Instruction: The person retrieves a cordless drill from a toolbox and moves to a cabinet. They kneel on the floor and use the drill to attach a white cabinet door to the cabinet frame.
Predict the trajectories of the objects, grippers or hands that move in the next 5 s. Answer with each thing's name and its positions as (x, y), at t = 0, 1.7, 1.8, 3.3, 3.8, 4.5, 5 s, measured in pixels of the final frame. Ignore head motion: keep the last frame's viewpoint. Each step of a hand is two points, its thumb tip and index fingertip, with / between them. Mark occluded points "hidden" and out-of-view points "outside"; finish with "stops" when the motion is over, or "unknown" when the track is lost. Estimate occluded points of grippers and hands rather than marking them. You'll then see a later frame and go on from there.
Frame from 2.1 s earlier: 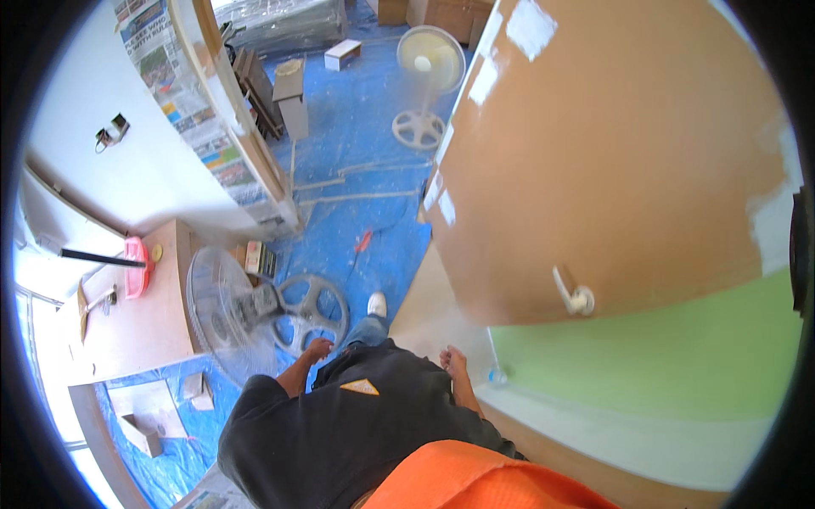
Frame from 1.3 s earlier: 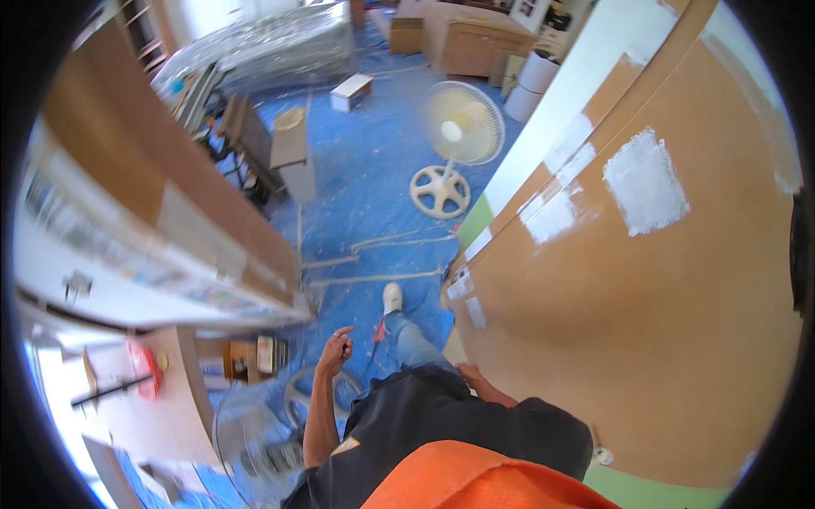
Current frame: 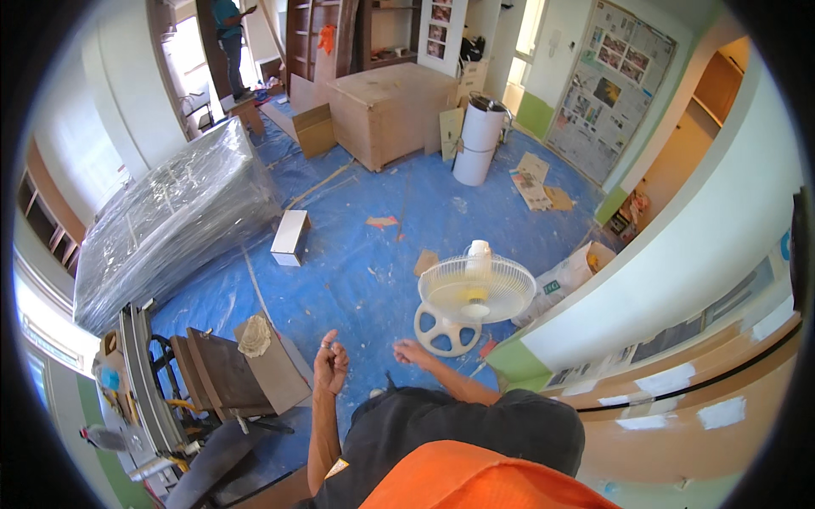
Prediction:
handful of small dark screws: hidden hidden hidden hidden (334, 108) (345, 102) (365, 96)
left hand: (335, 351)/(334, 332) (290, 137)/(293, 131) (290, 133)/(293, 127) (341, 93)/(345, 91) (328, 109)/(334, 104) (335, 94)/(338, 91) (347, 92)/(349, 90)
right hand: (395, 347)/(393, 348) (330, 169)/(330, 172) (330, 164)/(330, 167) (357, 123)/(352, 127) (338, 107)/(334, 112) (355, 105)/(351, 108) (373, 108)/(370, 111)

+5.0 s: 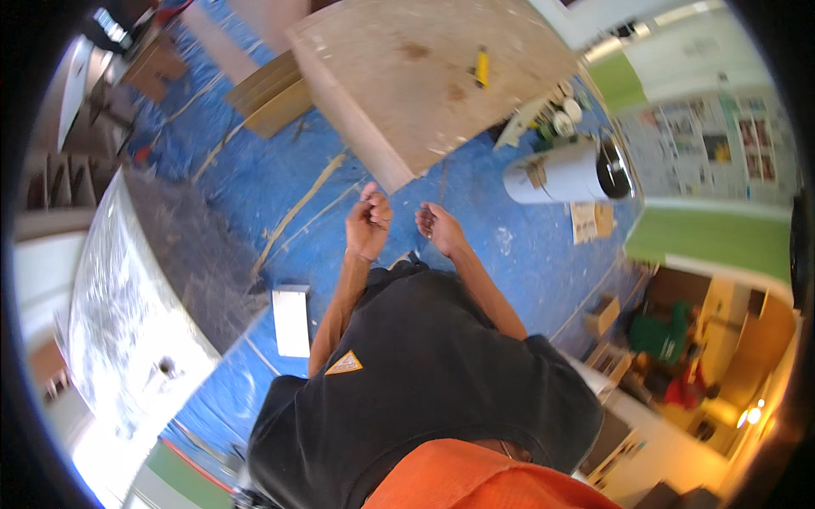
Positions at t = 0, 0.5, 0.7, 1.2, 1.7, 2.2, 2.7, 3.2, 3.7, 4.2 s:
yellow utility knife: (483, 67) (483, 67) (483, 67) (483, 67) (483, 67) (483, 67) (483, 67) (470, 55) (473, 56) (466, 62)
handful of small dark screws: (419, 193) (461, 153) (475, 146) (520, 125) (519, 107) hidden hidden hidden hidden hidden
left hand: (370, 200)/(373, 185) (457, 140)/(468, 141) (465, 131)/(474, 137) (528, 114)/(535, 115) (525, 100)/(534, 100) (495, 104)/(493, 117) (459, 99)/(465, 104) (475, 99)/(475, 101) (465, 107)/(469, 111) (438, 101)/(442, 105)
right hand: (432, 205)/(422, 206) (524, 160)/(516, 159) (548, 176)/(541, 175) (530, 188)/(522, 188) (535, 178)/(527, 178) (519, 148)/(516, 148) (462, 79)/(480, 62) (465, 77)/(468, 73) (468, 75)/(472, 67) (462, 80)/(467, 75)

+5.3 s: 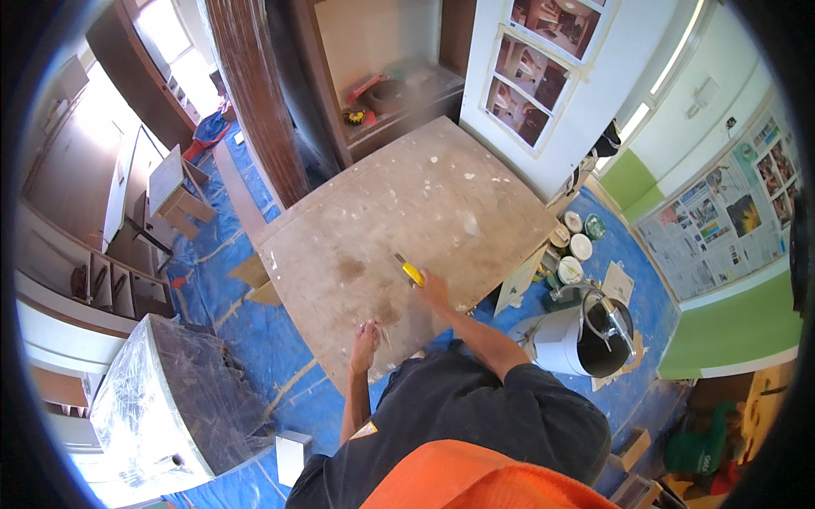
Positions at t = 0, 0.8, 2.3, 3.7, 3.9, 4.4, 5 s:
yellow utility knife: (411, 271) (407, 275) (408, 285) (401, 115) (363, 97) (357, 101) (357, 101)
pink plastic packet: (365, 87) (365, 87) (365, 87) (365, 87) (365, 87) (354, 96) (378, 97)
left hand: (371, 321)/(377, 324) (380, 320)/(387, 322) (426, 302)/(430, 303) (397, 234)/(394, 234) (399, 237)/(397, 235) stops
right hand: (414, 286)/(420, 271) (412, 287)/(416, 276) (419, 298)/(415, 289) (399, 131)/(403, 131) (367, 108)/(369, 104) (356, 92)/(358, 86) (394, 101)/(390, 96)

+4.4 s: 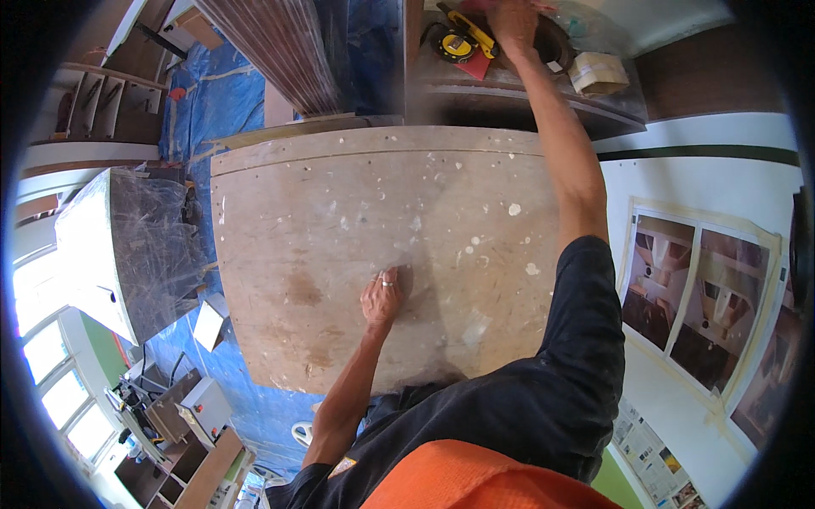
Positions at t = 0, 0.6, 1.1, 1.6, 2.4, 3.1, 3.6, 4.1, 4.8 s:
pink plastic packet: (481, 6) (520, 36) (513, 35) (515, 35) (512, 35) (517, 38) (523, 14) hidden hidden
right hand: (490, 2)/outside (538, 60)/(540, 49) (535, 35)/(538, 29) (523, 50)/(525, 44) (531, 39)/(546, 27) (501, 71)/(516, 46) (550, 42)/(551, 27) unknown

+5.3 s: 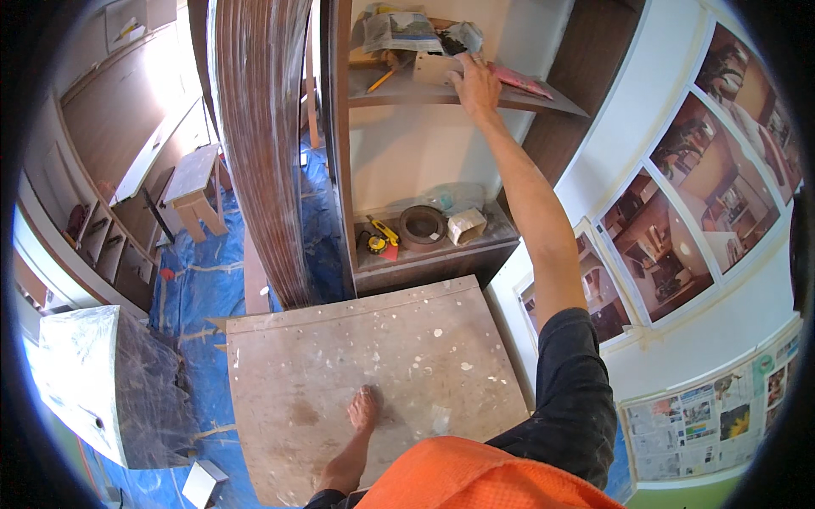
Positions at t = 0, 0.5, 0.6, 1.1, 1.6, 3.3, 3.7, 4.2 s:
plywood tool chest lid: (372, 386) (372, 386) (372, 386) (372, 386) (379, 400) (233, 448) (194, 425) hidden
black and yellow DeWalt tool case: hidden hidden hidden hidden hidden (390, 411) (390, 411) (383, 351)
left hand: (369, 392)/(367, 392) (370, 393)/(366, 388) (368, 392)/(364, 388) (363, 384)/(362, 379) (373, 487)/(377, 484) (335, 491)/(334, 477) (306, 447)/(304, 429) unknown
right hand: (451, 75)/(460, 60) (447, 148)/(458, 124) (435, 264)/(446, 238) (461, 464)/(475, 457) (452, 457)/(452, 453) (505, 429)/(495, 428) (426, 424)/(426, 420) (385, 380)/(386, 372)

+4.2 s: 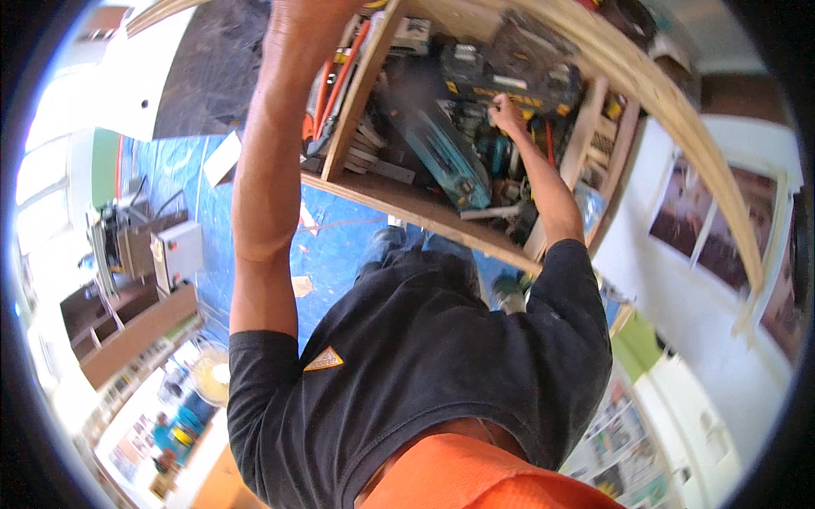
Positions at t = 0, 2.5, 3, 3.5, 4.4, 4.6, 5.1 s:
plywood tool chest lid: hidden (648, 147) (669, 211) (680, 270) (315, 89) (375, 114) (466, 156)
black and yellow DeWalt tool case: (512, 76) (434, 315) (436, 356) (422, 359) (427, 374) (429, 379) (436, 376)
right hand: (491, 108)/(496, 102) (495, 325)/(519, 303) (472, 359)/(496, 349) (454, 365)/(481, 356) (437, 367)/(462, 355) (433, 367)/(458, 355) (435, 368)/(455, 359)

